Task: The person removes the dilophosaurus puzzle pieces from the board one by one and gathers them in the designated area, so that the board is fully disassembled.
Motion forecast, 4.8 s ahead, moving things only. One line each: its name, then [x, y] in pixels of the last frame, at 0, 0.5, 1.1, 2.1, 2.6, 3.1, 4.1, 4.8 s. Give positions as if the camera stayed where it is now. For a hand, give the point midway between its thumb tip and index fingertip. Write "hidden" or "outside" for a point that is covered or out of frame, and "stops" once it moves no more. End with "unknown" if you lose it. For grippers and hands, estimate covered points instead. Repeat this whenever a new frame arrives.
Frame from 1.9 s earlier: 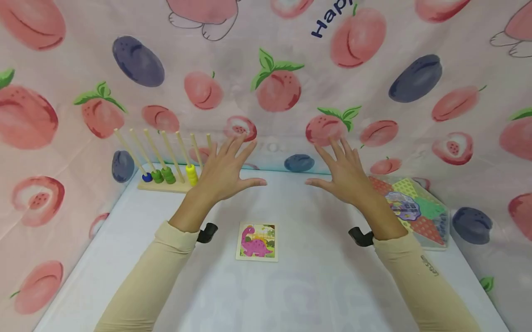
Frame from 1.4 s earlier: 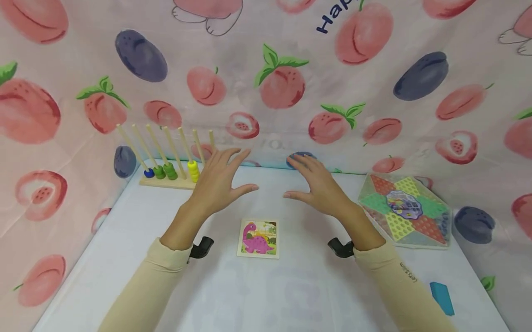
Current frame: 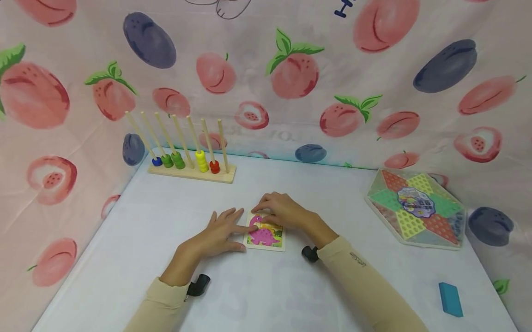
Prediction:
puzzle piece with pink dinosaur head: [255, 219] [255, 219] [255, 219] [256, 219] [258, 217] [275, 203] [308, 194] [308, 201]
right hand: [258, 218] [258, 216] [258, 215] [257, 217] [258, 212] [274, 199] [307, 193] [309, 201]

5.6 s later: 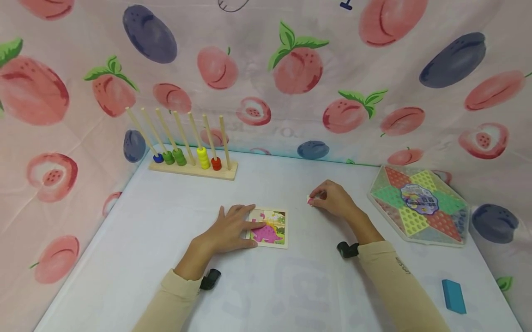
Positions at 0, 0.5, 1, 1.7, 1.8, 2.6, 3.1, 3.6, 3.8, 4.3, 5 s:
mostly white puzzle piece with pink tab: [269, 215] [269, 215] [269, 215] [269, 215] [269, 215] [268, 214] [268, 213] [268, 213] [269, 213] [270, 206] [311, 196]
left hand: [263, 234] [264, 234] [271, 251] [273, 260] stops
right hand: [311, 201] [311, 200] [290, 199] [267, 216] [267, 216] [267, 217] [267, 216] [266, 216] [267, 216] [270, 208] [315, 198]

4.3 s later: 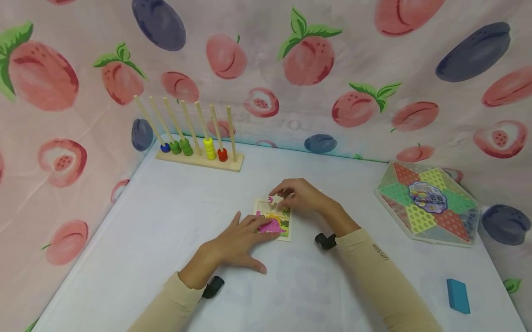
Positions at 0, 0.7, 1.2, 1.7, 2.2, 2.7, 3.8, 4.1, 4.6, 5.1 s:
mostly white puzzle piece with pink tab: [276, 199] [318, 191] [330, 196] stops
right hand: [275, 202] [321, 193] [332, 197] [335, 197] [334, 196] [334, 195] [295, 197] [285, 211] [282, 216] [282, 216]

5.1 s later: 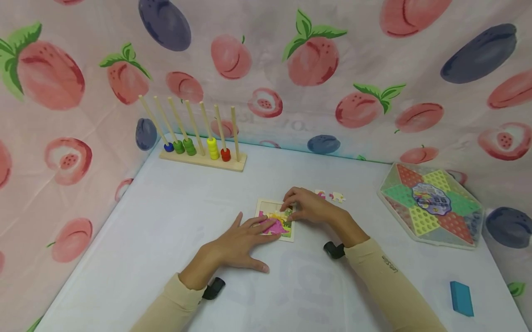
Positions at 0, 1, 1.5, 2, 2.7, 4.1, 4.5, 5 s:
puzzle piece with green and brown tree: [288, 209] [289, 210] [289, 207] [306, 188] [352, 189] [355, 198] stops
right hand: [285, 216] [286, 217] [285, 214] [303, 192] [350, 189] [355, 200] stops

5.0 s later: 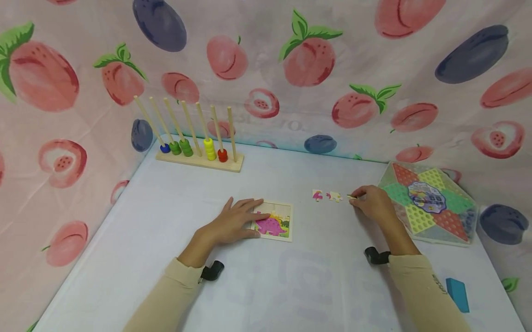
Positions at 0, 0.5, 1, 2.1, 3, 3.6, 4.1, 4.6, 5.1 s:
puzzle piece with pink dinosaur neck: [260, 215] [260, 215] [260, 215] [261, 216] [265, 204] [309, 193] [315, 209] stops
left hand: [267, 225] [265, 227] [263, 221] [260, 215] stops
right hand: [352, 198] [322, 196] [279, 215] [265, 218] [271, 205] [313, 194] [318, 210] stops

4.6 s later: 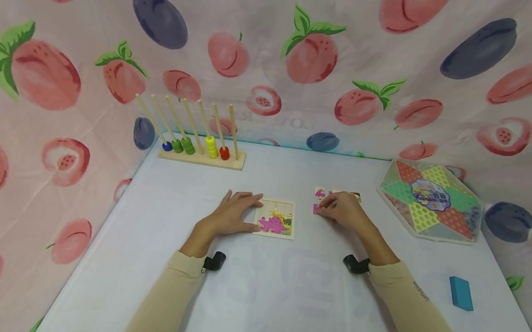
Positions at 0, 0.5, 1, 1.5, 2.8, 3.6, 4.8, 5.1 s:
right hand: [320, 209] [319, 209] [320, 209] [315, 203] [269, 224] stops

